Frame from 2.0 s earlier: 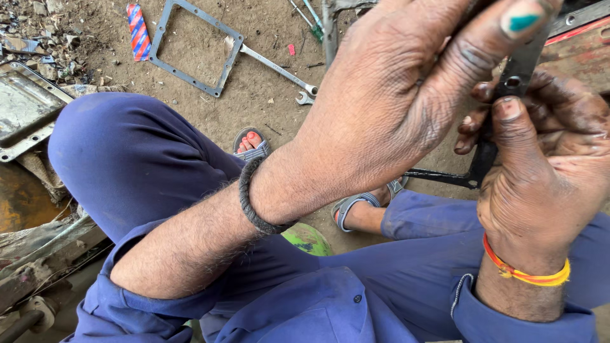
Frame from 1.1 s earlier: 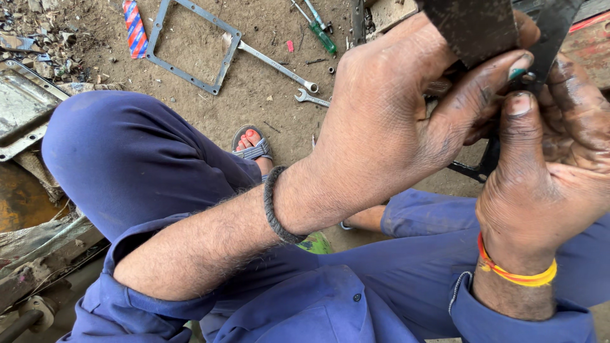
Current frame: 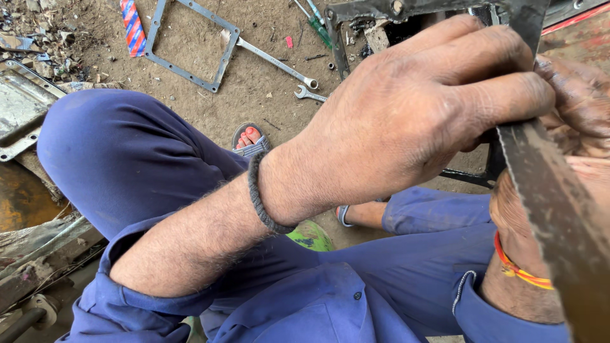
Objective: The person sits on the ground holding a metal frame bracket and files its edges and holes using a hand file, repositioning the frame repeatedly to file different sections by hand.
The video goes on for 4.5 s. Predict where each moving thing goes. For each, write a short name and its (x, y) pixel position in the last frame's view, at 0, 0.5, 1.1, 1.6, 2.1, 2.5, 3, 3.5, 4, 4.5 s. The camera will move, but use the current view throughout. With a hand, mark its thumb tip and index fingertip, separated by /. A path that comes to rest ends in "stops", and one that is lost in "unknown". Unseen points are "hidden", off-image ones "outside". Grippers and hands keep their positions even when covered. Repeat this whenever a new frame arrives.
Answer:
dark metal gasket frame with bolt holes: (519, 24) (531, 15) (494, 149) (491, 154) (506, 133) (554, 69) (537, 88) (548, 57) (555, 55) (553, 78)
flat serrated metal file blade: (558, 219) (520, 201) (398, 52) (390, 51) (417, 30) (503, 186) (505, 50) (326, 77) (315, 74) (550, 66)
left hand: (462, 125)/(526, 104) (461, 136)/(525, 92) (499, 92)/(526, 71) (482, 89)/(517, 72) (505, 64)/(503, 63) (480, 77)/(508, 31) (455, 94)/(520, 7) (470, 107)/(512, 53) (468, 104)/(505, 58) (481, 111)/(514, 52)
right hand: (509, 116)/(535, 82) (507, 100)/(502, 102) (517, 104)/(522, 94) (512, 104)/(522, 86) (524, 106)/(537, 89) (536, 99)/(552, 74) (535, 103)/(550, 82) (521, 109)/(534, 89) (530, 105)/(547, 82) (543, 114)/(552, 74)

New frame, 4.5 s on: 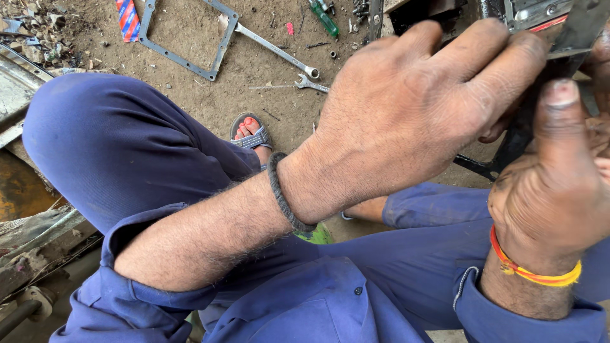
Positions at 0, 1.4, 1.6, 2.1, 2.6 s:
dark metal gasket frame with bolt holes: (562, 67) (577, 65) (582, 56) (578, 41) (562, 43)
flat serrated metal file blade: (562, 53) (469, 86) (468, 90) (487, 75) (356, 207)
left hand: (488, 100)/(526, 38) (512, 84)/(516, 55) (514, 88)/(506, 71) (534, 77)/(511, 123) (532, 43)/(507, 120)
right hand: (551, 104)/(562, 63) (559, 99)/(556, 72) (553, 99)/(551, 72) (545, 87)/(547, 64) (542, 87)/(545, 66)

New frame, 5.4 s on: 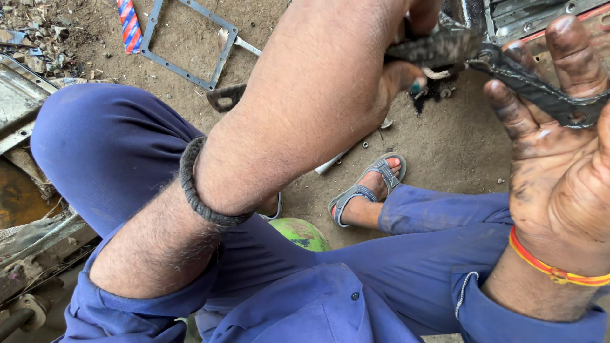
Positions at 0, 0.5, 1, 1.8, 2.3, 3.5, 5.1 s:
dark metal gasket frame with bolt holes: (524, 84) (539, 119) (547, 138) (505, 113) (444, 89) (479, 133) hidden
flat serrated metal file blade: (419, 50) (468, 106) (481, 127) (535, 145) (554, 121) hidden (464, 34)
left hand: (423, 75)/(419, 29) (458, 104)/(446, 92) (464, 126)/(458, 114) (510, 156)/(499, 148) (522, 138)/(523, 155) (333, 11)/(324, 7) (467, 54)/(461, 66)
right hand: outside/(576, 77) outside/(602, 61) outside outside outside/(609, 81) outside/(599, 94) unknown

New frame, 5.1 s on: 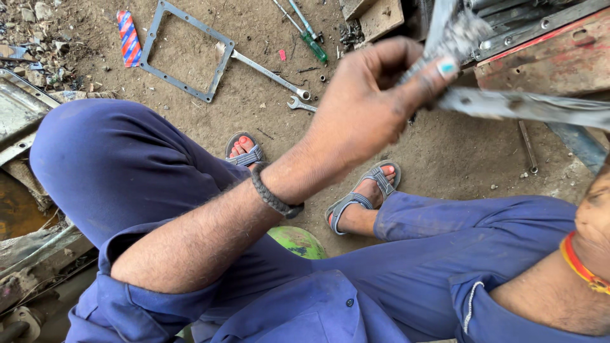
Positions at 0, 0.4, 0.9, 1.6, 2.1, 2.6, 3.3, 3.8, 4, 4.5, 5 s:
dark metal gasket frame with bolt holes: hidden (521, 169) (549, 181) (556, 174) (570, 148) (567, 169) (573, 160) (575, 162) (571, 159) (570, 155) (569, 153)
flat serrated metal file blade: (448, 48) (462, 147) (490, 189) (498, 186) (511, 176) (509, 185) (513, 171) (514, 171) (516, 166) (516, 162) (511, 166)
left hand: (451, 66)/(447, 77) (458, 163)/(433, 177) (470, 193)/(449, 204) (472, 194)/(449, 215) (479, 182)/(474, 196) (483, 192)/(457, 209) (482, 182)/(463, 198) (482, 179)/(465, 196) (482, 174)/(473, 190) (483, 173)/(471, 195) (482, 174)/(465, 192)

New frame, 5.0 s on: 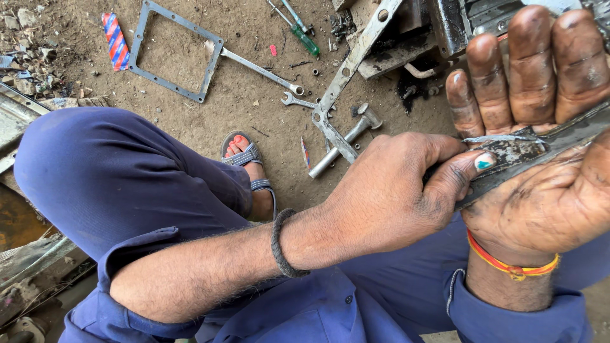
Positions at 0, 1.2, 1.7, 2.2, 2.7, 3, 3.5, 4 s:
dark metal gasket frame with bolt holes: (567, 136) (572, 127) (580, 115) (586, 99) (588, 111) (595, 122) (586, 60) (582, 65)
flat serrated metal file blade: (508, 152) (510, 150) (516, 141) (522, 138) (530, 142) (532, 140) stops
left hand: (478, 162)/(462, 181) (479, 162)/(465, 183) (478, 157)/(479, 179) (488, 157)/(479, 186) (499, 156)/(497, 180) (492, 159)/(496, 177) (493, 154)/(499, 164) (490, 156)/(497, 160)
right hand: outside/(571, 37) outside/(534, 64) (605, 157)/(540, 63) outside/(537, 52) outside/(547, 74) outside/(573, 85) outside/(566, 97) outside/(559, 110)

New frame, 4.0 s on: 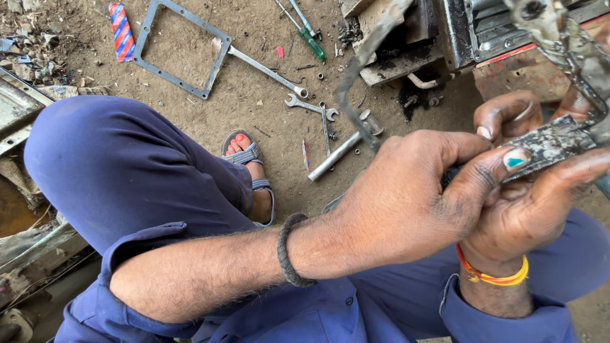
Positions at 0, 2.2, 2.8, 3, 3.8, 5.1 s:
dark metal gasket frame with bolt holes: (586, 86) (438, 42) (558, 91) (528, 87) (491, 99) (493, 111)
flat serrated metal file blade: (539, 150) hidden outside (350, 3) (458, 62) (447, 40)
left hand: (497, 167)/(502, 171) (541, 167)/(489, 99) (319, 36)/outside outside (451, 57)/(452, 60) (457, 42)/(454, 37)
right hand: outside/(562, 127) outside/(561, 129) outside/(532, 105) (585, 115)/(515, 120) (560, 102)/(494, 95) (553, 108)/(491, 102)

